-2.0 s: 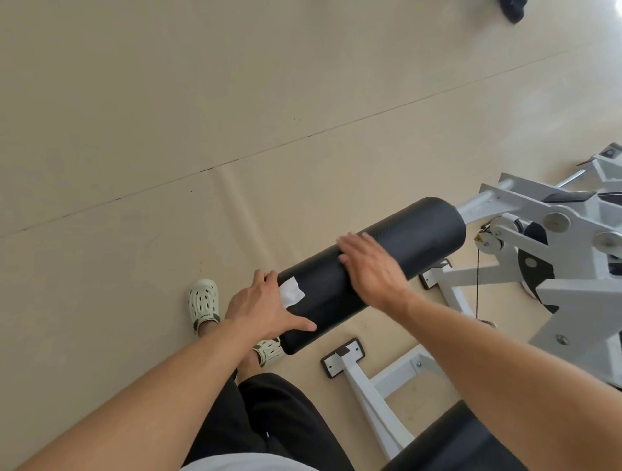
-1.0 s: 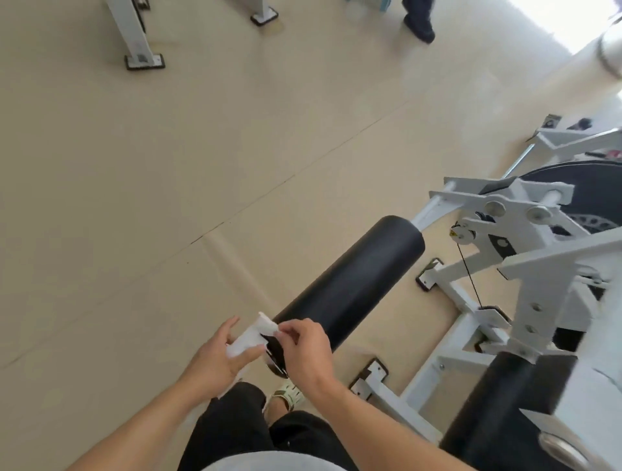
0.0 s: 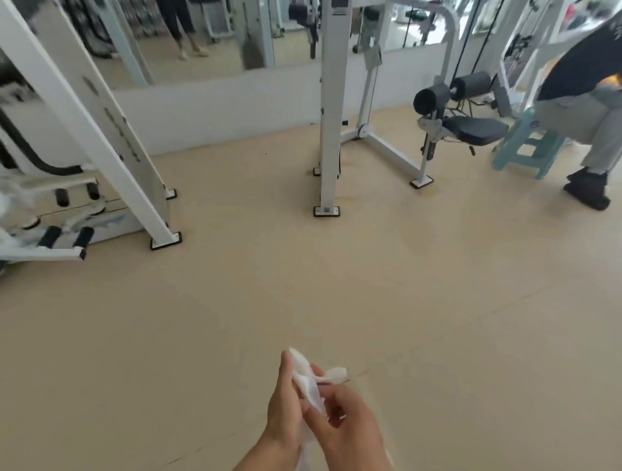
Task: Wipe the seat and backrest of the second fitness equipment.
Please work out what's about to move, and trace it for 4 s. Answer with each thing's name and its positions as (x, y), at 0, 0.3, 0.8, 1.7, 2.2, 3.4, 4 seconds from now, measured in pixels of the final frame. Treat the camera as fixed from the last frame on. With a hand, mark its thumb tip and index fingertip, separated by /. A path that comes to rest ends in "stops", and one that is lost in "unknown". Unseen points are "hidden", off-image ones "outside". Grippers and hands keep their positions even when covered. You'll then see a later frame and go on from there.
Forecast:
crumpled white wipe: (305, 388) (275, 346) (151, 325) outside outside outside outside
flat folded white wipe: (333, 375) (281, 296) (155, 255) outside outside outside outside
left hand: (290, 349)/(317, 377) (275, 291)/(286, 309) (138, 275)/(155, 295) outside outside outside outside
right hand: (298, 404)/(307, 406) (283, 311)/(288, 317) (158, 249)/(149, 257) outside outside outside outside

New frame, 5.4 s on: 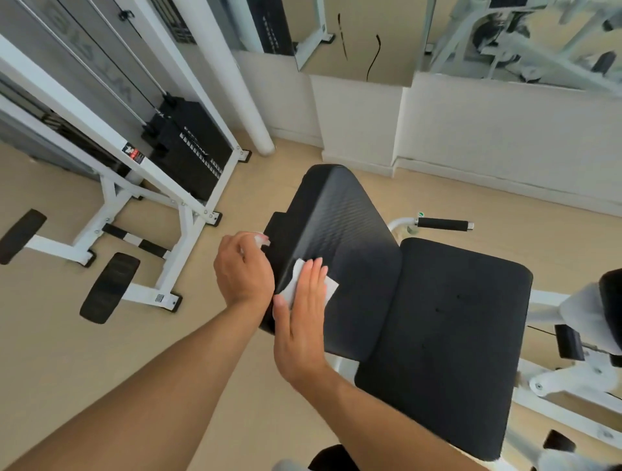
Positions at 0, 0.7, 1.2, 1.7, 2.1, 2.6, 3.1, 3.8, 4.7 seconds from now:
crumpled white wipe: (260, 240) hidden hidden hidden hidden hidden (275, 194) hidden hidden
flat folded white wipe: (307, 284) (323, 237) (297, 245) (287, 251) (263, 294) (308, 212) (332, 195) (356, 217) (331, 306)
left hand: (241, 242)/(264, 243) (245, 248)/(262, 227) (249, 228)/(264, 227) (235, 227)/(258, 238) (219, 250)/(242, 268) (232, 225)/(254, 238) (281, 177)/(288, 192) (300, 170)/(299, 186) (317, 167)/(309, 182)
right hand: (285, 294)/(312, 262) (300, 239)/(326, 219) (286, 243)/(313, 215) (270, 260)/(301, 218) (245, 300)/(290, 276) (291, 216)/(349, 201) (316, 199)/(332, 184) (350, 212)/(369, 198) (321, 310)/(343, 293)

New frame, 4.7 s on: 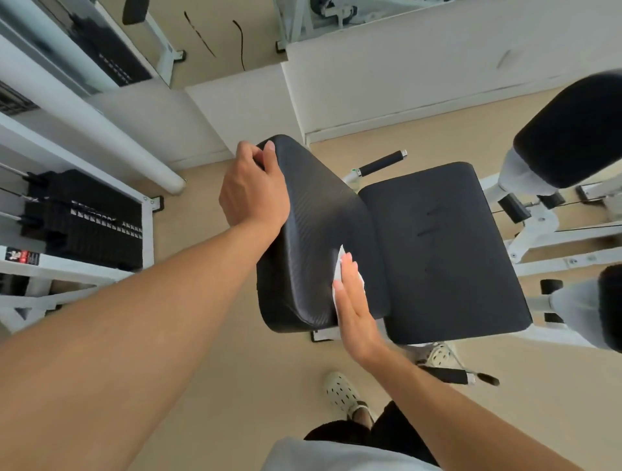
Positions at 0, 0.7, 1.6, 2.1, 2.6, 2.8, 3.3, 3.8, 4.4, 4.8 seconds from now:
crumpled white wipe: hidden (235, 191) (243, 159) (245, 157) (243, 159) (243, 161) (241, 161) (244, 159) (237, 174) (234, 209)
flat folded white wipe: (344, 275) (340, 279) (312, 157) (333, 215) (359, 212) (349, 191) (352, 220) (368, 222) (320, 279) (332, 290)
left hand: (261, 142)/(260, 164) (335, 176)/(316, 186) (330, 163)/(324, 167) (333, 166)/(326, 171) (335, 166)/(322, 173) (335, 166)/(321, 173) (335, 166)/(319, 172) (335, 165)/(316, 173) (335, 154)/(318, 167) (252, 240)/(256, 265)
right hand: (338, 283)/(346, 257) (330, 283)/(339, 259) (317, 158)/(311, 150) (330, 222)/(336, 198) (355, 209)/(360, 210) (347, 182)/(350, 188) (346, 220)/(357, 208) (367, 215)/(369, 218) (315, 301)/(324, 261) (326, 300)/(329, 269)

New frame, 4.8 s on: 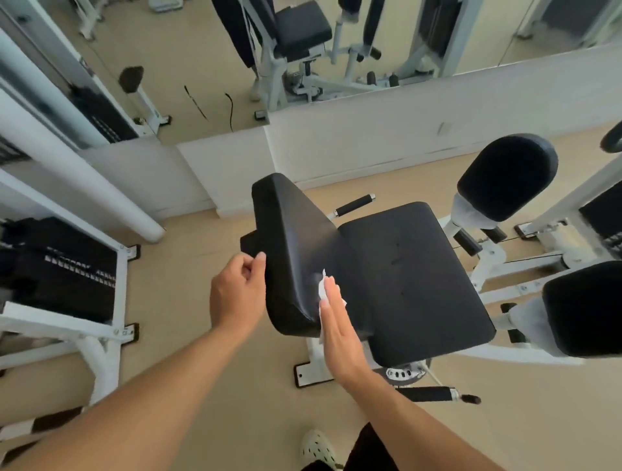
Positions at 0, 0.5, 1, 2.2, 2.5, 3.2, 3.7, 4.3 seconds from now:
crumpled white wipe: (242, 227) (239, 266) (235, 311) (258, 229) (259, 230) (310, 266) hidden hidden
flat folded white wipe: (327, 293) (262, 230) (267, 186) (362, 301) (368, 315) (414, 324) (418, 313) (420, 311)
left hand: (257, 253)/(259, 275) (232, 262)/(250, 280) (263, 224)/(267, 248) (344, 251)/(325, 258) (346, 251)/(326, 257) (380, 289)/(365, 290) (399, 313)/(403, 315) (386, 317)/(386, 316)
right hand: (322, 301)/(322, 276) (260, 246)/(270, 210) (259, 185)/(273, 163) (362, 295)/(363, 291) (371, 310)/(372, 311) (435, 320)/(416, 315) (420, 340)/(406, 322) (426, 334)/(409, 326)

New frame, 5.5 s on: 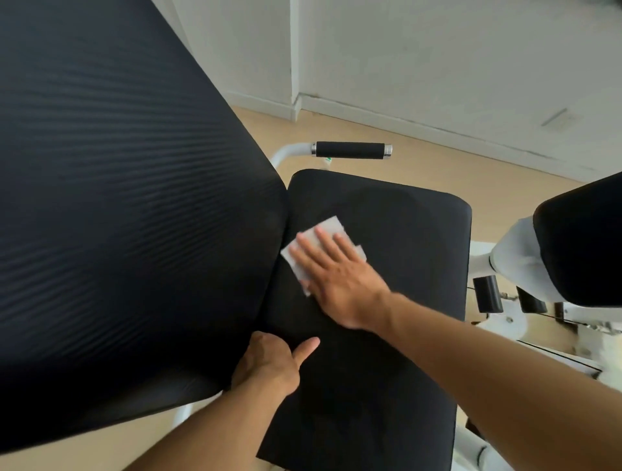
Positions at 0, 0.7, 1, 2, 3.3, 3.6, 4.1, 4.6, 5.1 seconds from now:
crumpled white wipe: hidden hidden hidden hidden hidden hidden (275, 346) (293, 314) (296, 310)
flat folded white wipe: (320, 253) (324, 184) (365, 218) (257, 382) (267, 424) (401, 450) (428, 312) (412, 206) (431, 228)
left hand: (313, 339)/(262, 352) (314, 336)/(267, 349) (315, 337)/(264, 347) (213, 456)/outside outside (287, 459)/outside (359, 301)/(343, 319) (364, 267)/(355, 283) (360, 264)/(355, 280)
right hand: (310, 276)/(299, 242) (321, 189)/(320, 162) (346, 235)/(349, 202) (230, 426)/(239, 376) outside/(250, 429) (372, 455)/(399, 414) (413, 312)/(437, 278) (414, 193)/(422, 171) (407, 237)/(412, 206)

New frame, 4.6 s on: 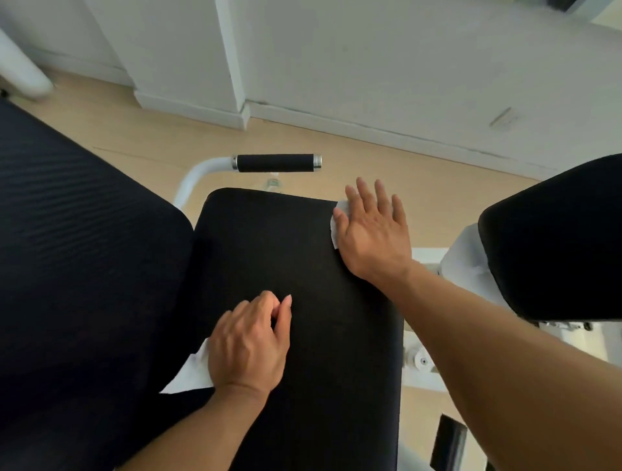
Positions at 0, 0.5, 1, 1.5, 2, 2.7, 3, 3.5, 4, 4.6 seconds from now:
crumpled white wipe: (192, 374) (195, 369) (193, 372) (158, 440) outside hidden hidden hidden (243, 452) (257, 411)
flat folded white wipe: (344, 223) (362, 249) (342, 287) (276, 424) (192, 431) (157, 451) outside outside (373, 422) (382, 243)
left hand: (287, 301)/(276, 323) (283, 298)/(276, 319) (281, 297)/(274, 319) (243, 321)/(236, 358) outside outside outside outside (337, 353)/(323, 377) (332, 325)/(322, 351)
right hand: (342, 210)/(353, 183) (334, 263)/(341, 224) (315, 317)/(320, 267) outside/(258, 406) outside/(179, 410) outside/(137, 429) outside outside (385, 407)/(407, 365) (390, 236)/(407, 212)

